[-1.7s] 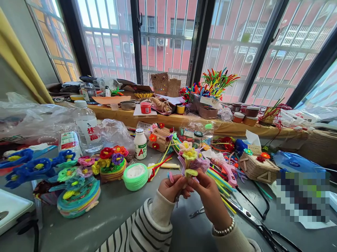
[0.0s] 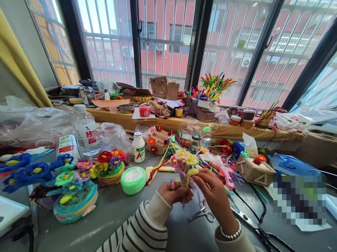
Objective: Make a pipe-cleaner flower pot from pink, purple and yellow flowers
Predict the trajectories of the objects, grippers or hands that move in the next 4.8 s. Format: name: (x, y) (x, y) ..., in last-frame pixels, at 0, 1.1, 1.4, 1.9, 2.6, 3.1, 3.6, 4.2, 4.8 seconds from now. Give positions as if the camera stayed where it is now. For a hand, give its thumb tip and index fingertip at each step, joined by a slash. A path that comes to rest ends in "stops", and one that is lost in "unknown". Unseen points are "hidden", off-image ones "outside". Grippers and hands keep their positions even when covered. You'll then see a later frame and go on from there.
pink, purple and yellow pipe-cleaner bouquet: (185, 167) (189, 168) (193, 166) (186, 167) (189, 170) (190, 171) (190, 169) (189, 165) (191, 174)
left hand: (189, 189)/(191, 190) (189, 185)/(189, 190) (190, 186)/(194, 187) (188, 188)/(188, 188) (192, 190)/(184, 190) (192, 190)/(184, 190) (192, 187)/(182, 189) (185, 187)/(189, 197) (190, 189)/(189, 185)
right hand: (195, 178)/(192, 179) (192, 179)/(190, 175) (198, 179)/(196, 177) (199, 179)/(200, 173) (193, 178)/(194, 176) (195, 178)/(194, 177) (194, 176)/(196, 181) (190, 181)/(184, 189) (188, 184)/(187, 176)

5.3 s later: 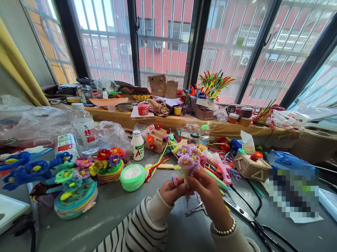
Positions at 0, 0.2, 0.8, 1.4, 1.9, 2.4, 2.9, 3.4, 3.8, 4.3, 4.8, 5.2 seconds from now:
pink, purple and yellow pipe-cleaner bouquet: (187, 163) (187, 162) (186, 164) (187, 161) (185, 163) (187, 164) (186, 162) (184, 160) (188, 159) (182, 166) (178, 166) (168, 160)
left hand: (187, 187)/(193, 185) (191, 187)/(192, 181) (192, 187)/(192, 181) (191, 187)/(192, 187) (190, 185)/(191, 184) (189, 186)/(192, 188) (189, 183)/(190, 189) (187, 181)/(189, 186) (189, 184)/(190, 179) (173, 173)/(174, 172) (180, 177)/(185, 175) (175, 171)/(176, 168)
right hand: (188, 177)/(184, 175) (187, 177)/(184, 173) (186, 176)/(186, 175) (191, 173)/(188, 169) (187, 176)/(186, 170) (195, 171)/(195, 166) (195, 171)/(199, 172) (192, 171)/(196, 167) (186, 174)/(184, 180) (182, 180)/(178, 187) (180, 181)/(177, 191) (178, 184)/(174, 197)

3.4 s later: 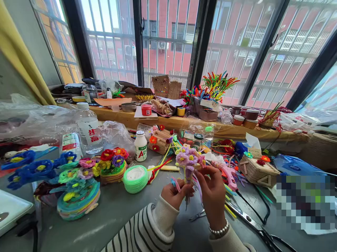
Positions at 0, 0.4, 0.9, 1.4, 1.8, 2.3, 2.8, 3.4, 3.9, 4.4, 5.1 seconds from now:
pink, purple and yellow pipe-cleaner bouquet: (189, 163) (193, 162) (187, 169) (183, 169) (172, 162) (171, 162) (173, 159) (178, 158) (190, 166) (190, 169) (192, 162)
left hand: (193, 185)/(194, 190) (194, 188)/(195, 183) (178, 176)/(179, 176) (185, 180)/(190, 178) (180, 174)/(180, 170) (181, 175)/(181, 173) (182, 178)/(185, 173) (186, 180)/(188, 180) (194, 190)/(195, 192) (196, 195)/(195, 187) (195, 191)/(195, 194)
right hand: (197, 174)/(201, 171) (192, 177)/(189, 183) (187, 184)/(183, 191) (185, 185)/(181, 195) (182, 188)/(179, 201) (180, 188)/(178, 200) (183, 185)/(180, 199) (198, 174)/(194, 176) (199, 172)/(198, 168) (200, 173)/(199, 172) (190, 180)/(191, 180)

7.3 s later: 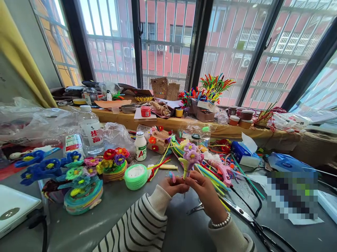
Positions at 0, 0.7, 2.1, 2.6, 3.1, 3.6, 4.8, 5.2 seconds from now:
pink, purple and yellow pipe-cleaner bouquet: (191, 158) (178, 161) (175, 161) (176, 161) (176, 161) (174, 159) (175, 153) (173, 154)
left hand: (188, 187)/(186, 185) (181, 177)/(182, 175) (179, 176)/(180, 173) (180, 176)/(183, 174) (183, 177)/(180, 172) stops
right hand: (186, 177)/(185, 187) (182, 182)/(180, 189) (179, 182)/(178, 192) (181, 182)/(178, 188) (183, 183)/(184, 191) (180, 183)/(181, 190) (182, 179)/(178, 188) (180, 182)/(176, 190)

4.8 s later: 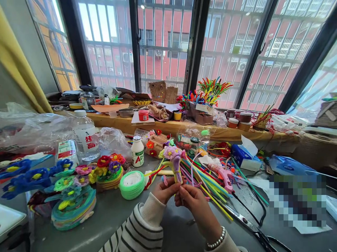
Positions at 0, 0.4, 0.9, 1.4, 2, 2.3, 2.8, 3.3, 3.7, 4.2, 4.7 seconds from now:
pink, purple and yellow pipe-cleaner bouquet: (174, 159) (171, 160) (171, 159) (171, 159) (156, 150) (154, 150) (152, 150) (154, 151) (156, 151) (155, 150) (174, 156)
small silver scissors: (203, 215) (203, 215) (203, 215) (203, 215) (203, 215) (203, 215) (203, 215) (198, 218) (203, 225) (199, 224) (199, 224)
left hand: (180, 185)/(183, 178) (180, 183)/(180, 178) (181, 186)/(182, 181) (181, 187)/(182, 180) (170, 172)/(170, 167) (167, 168)/(167, 164) (164, 167)/(165, 164) (165, 167)/(166, 164) (167, 168)/(167, 166) (167, 168)/(167, 165) (178, 180)/(182, 174)
right hand: (181, 187)/(177, 197) (179, 190)/(175, 199) (177, 192)/(173, 203) (177, 192)/(173, 202) (168, 201)/(168, 214) (175, 195)/(173, 205) (223, 225)/(220, 227) (210, 217)/(201, 214) (216, 220)/(218, 225) (264, 243)/(256, 232) (194, 180)/(191, 176)

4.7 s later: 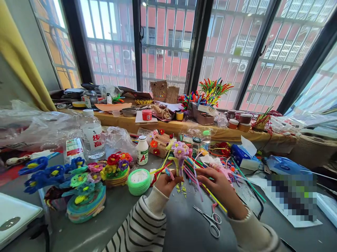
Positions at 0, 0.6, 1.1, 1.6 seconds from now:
pink, purple and yellow pipe-cleaner bouquet: (180, 155) (184, 158) (170, 160) (168, 160)
left hand: (184, 178)/(187, 172) (185, 181)/(185, 171) (178, 172)/(177, 171) (184, 181)/(179, 180)
right hand: (199, 178)/(196, 174) (183, 174)/(183, 176) (179, 183)/(178, 188) (180, 184)/(178, 186)

